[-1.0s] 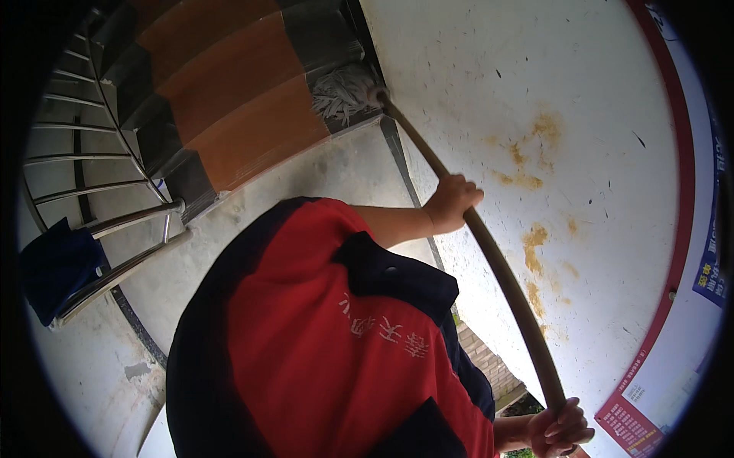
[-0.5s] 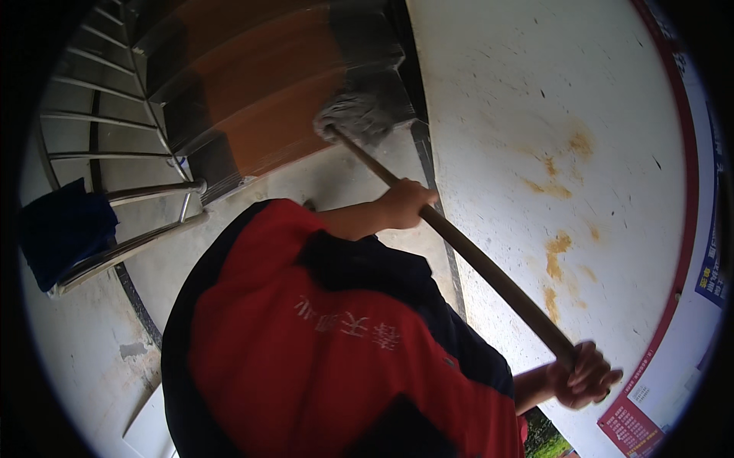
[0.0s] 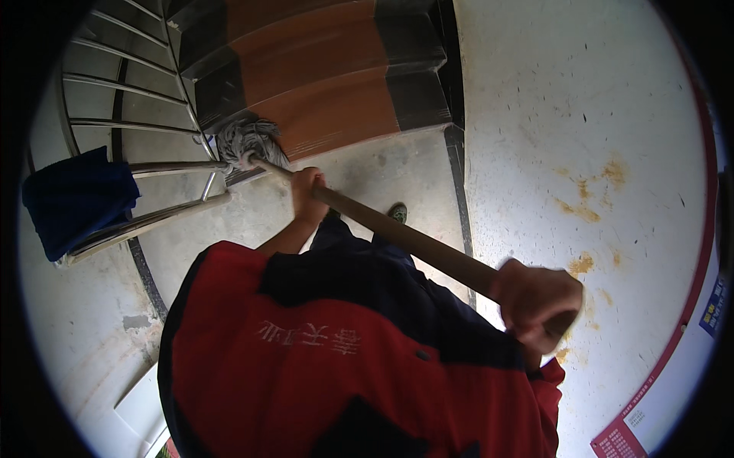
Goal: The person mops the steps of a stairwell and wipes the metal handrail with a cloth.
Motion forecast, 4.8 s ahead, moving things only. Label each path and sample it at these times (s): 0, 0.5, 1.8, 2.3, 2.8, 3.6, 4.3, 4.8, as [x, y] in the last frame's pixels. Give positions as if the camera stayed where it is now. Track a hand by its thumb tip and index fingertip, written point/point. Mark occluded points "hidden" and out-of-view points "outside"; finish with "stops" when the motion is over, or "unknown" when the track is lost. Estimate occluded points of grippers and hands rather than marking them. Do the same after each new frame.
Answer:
wooden-handled string mop: [330, 198] [528, 182] [308, 175] [538, 117] [397, 78] [253, 162] [430, 138] [541, 166]
left hand: [324, 175]/[322, 175] [506, 178]/[507, 176] [337, 156]/[330, 154] [512, 126]/[516, 122] [383, 88]/[382, 80] [295, 148]/[295, 142] [423, 128]/[421, 125] [514, 164]/[518, 163]
right hand: [525, 340]/[530, 324] [613, 367]/[602, 375] unknown

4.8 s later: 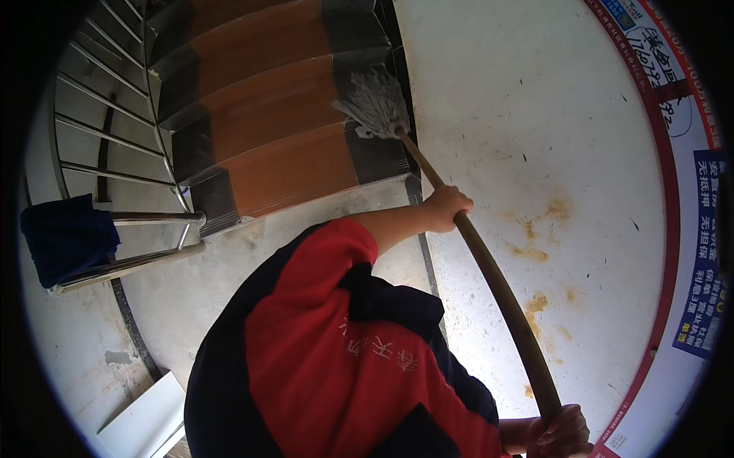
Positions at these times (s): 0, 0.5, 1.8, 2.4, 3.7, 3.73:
wooden-handled string mop: [462, 221] [347, 236] [223, 369] [257, 392] [281, 385] [294, 385]
left hand: [456, 215]/[459, 214] [360, 226]/[361, 223] [235, 344]/[234, 339] [266, 362]/[266, 359] [290, 349]/[289, 347] [304, 348]/[302, 346]
right hand: outside/[569, 448] [552, 410]/[554, 392] [472, 445]/[460, 442] outside outside outside

